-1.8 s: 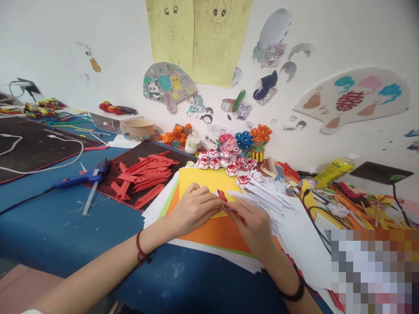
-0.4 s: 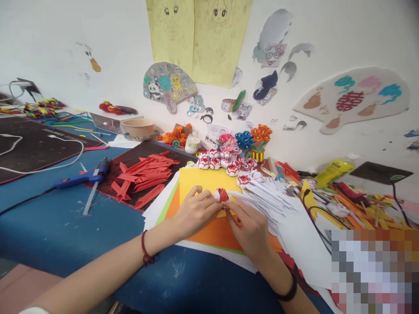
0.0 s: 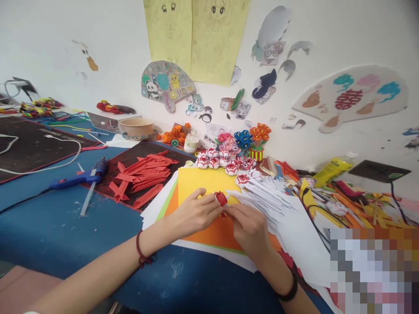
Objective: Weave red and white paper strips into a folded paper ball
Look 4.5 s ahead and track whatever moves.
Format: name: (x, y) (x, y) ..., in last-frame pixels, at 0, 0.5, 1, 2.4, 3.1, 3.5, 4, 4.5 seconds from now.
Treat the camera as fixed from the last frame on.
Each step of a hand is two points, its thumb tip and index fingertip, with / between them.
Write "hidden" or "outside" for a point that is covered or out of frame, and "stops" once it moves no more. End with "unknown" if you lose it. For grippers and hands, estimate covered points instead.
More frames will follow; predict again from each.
red and white woven paper ball: (221, 199) (224, 208) (221, 202) (217, 206) (217, 198) (218, 200) (227, 194) (227, 195)
left hand: (220, 211)/(218, 212) (222, 207)/(221, 209) (221, 200)/(216, 202) (216, 198)/(212, 202) (215, 201)/(221, 190) (219, 201)/(222, 191) (221, 199)/(236, 195) (224, 201)/(232, 199)
right hand: (233, 209)/(222, 212) (234, 208)/(229, 212) (221, 210)/(225, 210) (224, 215)/(222, 223) (221, 213)/(231, 212) (223, 209)/(228, 215) (230, 202)/(231, 213) (230, 202)/(228, 211)

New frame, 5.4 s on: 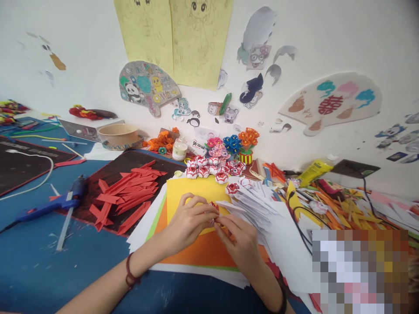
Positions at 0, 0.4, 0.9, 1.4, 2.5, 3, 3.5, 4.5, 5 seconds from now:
red and white woven paper ball: (215, 212) (216, 214) (215, 212) (210, 209) (215, 217) (210, 215) stops
left hand: (215, 222)/(221, 219) (216, 225)/(224, 220) (211, 218)/(222, 217) (207, 223)/(208, 225) (209, 224)/(213, 228) (207, 218)/(208, 220) (210, 216)/(208, 221) (203, 208)/(204, 211) (209, 212)/(208, 212)
right hand: (219, 223)/(214, 223) (223, 223)/(218, 225) (223, 222)/(219, 223) (217, 225)/(213, 221) (225, 221)/(218, 225) (213, 224)/(215, 229) (215, 224)/(217, 227) (214, 228)/(215, 239) (213, 227)/(214, 236)

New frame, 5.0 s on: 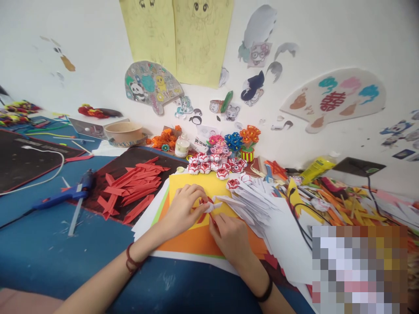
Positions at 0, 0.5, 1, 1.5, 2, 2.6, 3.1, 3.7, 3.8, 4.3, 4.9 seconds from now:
red and white woven paper ball: (208, 207) (206, 207) (207, 208) (217, 202) (214, 205) (214, 206) (216, 207) (216, 209) (217, 210) (216, 213) (214, 207)
left hand: (209, 204)/(208, 204) (209, 217)/(212, 199) (208, 212)/(213, 197) (214, 220)/(215, 209) (210, 212)/(213, 209) (212, 215)/(215, 211) (213, 216)/(216, 212) (215, 217)/(217, 214) (215, 220)/(217, 217) (211, 222)/(217, 219) (208, 216)/(213, 215)
right hand: (212, 218)/(214, 227) (212, 216)/(218, 217) (213, 217)/(212, 222) (218, 211)/(218, 216) (220, 213)/(218, 210) (217, 215)/(219, 212) (218, 215)/(219, 213) (215, 220)/(217, 216) (214, 221)/(216, 218) (216, 220)/(215, 222) (218, 217)/(215, 216)

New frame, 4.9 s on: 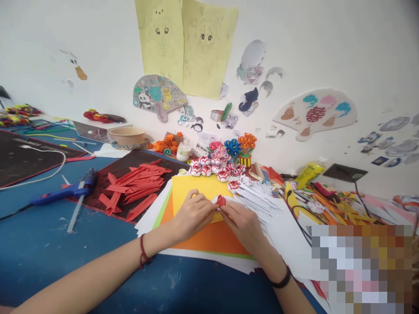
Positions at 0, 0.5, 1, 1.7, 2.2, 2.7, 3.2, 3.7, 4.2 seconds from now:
red and white woven paper ball: (219, 201) (216, 202) (218, 208) (218, 207) (216, 209) (213, 214) (211, 211) (212, 209) (214, 210)
left hand: (214, 209)/(218, 209) (214, 214)/(214, 216) (214, 217)/(213, 220) (215, 204)/(214, 209) (218, 206)/(214, 211) (216, 205)/(213, 209) (214, 207)/(214, 200) (213, 210)/(218, 202) (213, 212)/(220, 204)
right hand: (223, 210)/(220, 211) (224, 214)/(217, 216) (228, 217)/(216, 223) (226, 206)/(229, 208) (219, 216)/(217, 220) (220, 220)/(216, 225) (211, 231)/(217, 232) (218, 218)/(223, 226) (217, 222)/(224, 232)

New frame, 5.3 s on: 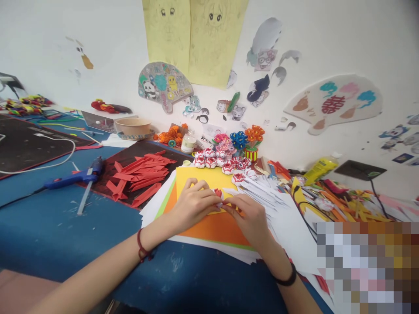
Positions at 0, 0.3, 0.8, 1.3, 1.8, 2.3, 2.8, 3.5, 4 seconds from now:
red and white woven paper ball: (218, 197) (218, 197) (219, 195) (221, 196) (220, 194) (225, 202) (228, 206) (219, 201) (217, 202)
left hand: (221, 206)/(223, 201) (223, 206)/(223, 202) (223, 206)/(225, 201) (218, 200)/(221, 201) (216, 203)/(215, 207) (210, 207)/(217, 208) (224, 205)/(223, 210) (223, 198)/(219, 202) (218, 195)/(212, 202)
right hand: (225, 205)/(223, 204) (225, 205)/(223, 205) (228, 203)/(224, 207) (229, 204)/(225, 208) (227, 205)/(221, 205) (231, 206)/(225, 212) (236, 204)/(229, 207) (223, 204)/(223, 208) (222, 209)/(223, 219)

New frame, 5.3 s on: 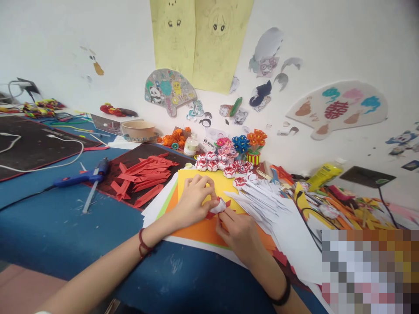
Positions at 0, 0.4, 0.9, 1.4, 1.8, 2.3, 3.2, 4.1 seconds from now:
left hand: (217, 200)/(215, 202) (218, 209)/(220, 195) (217, 212)/(223, 199) (217, 213)/(222, 198) (216, 216)/(222, 201) (216, 215)/(223, 199) (215, 215)/(220, 203) (217, 209)/(220, 205)
right hand: (222, 217)/(220, 226) (215, 227)/(214, 229) (232, 206)/(224, 204) (224, 209)/(221, 204) (224, 210)/(220, 210) (225, 208)/(222, 200) (222, 210)/(222, 206) (225, 209)/(224, 206)

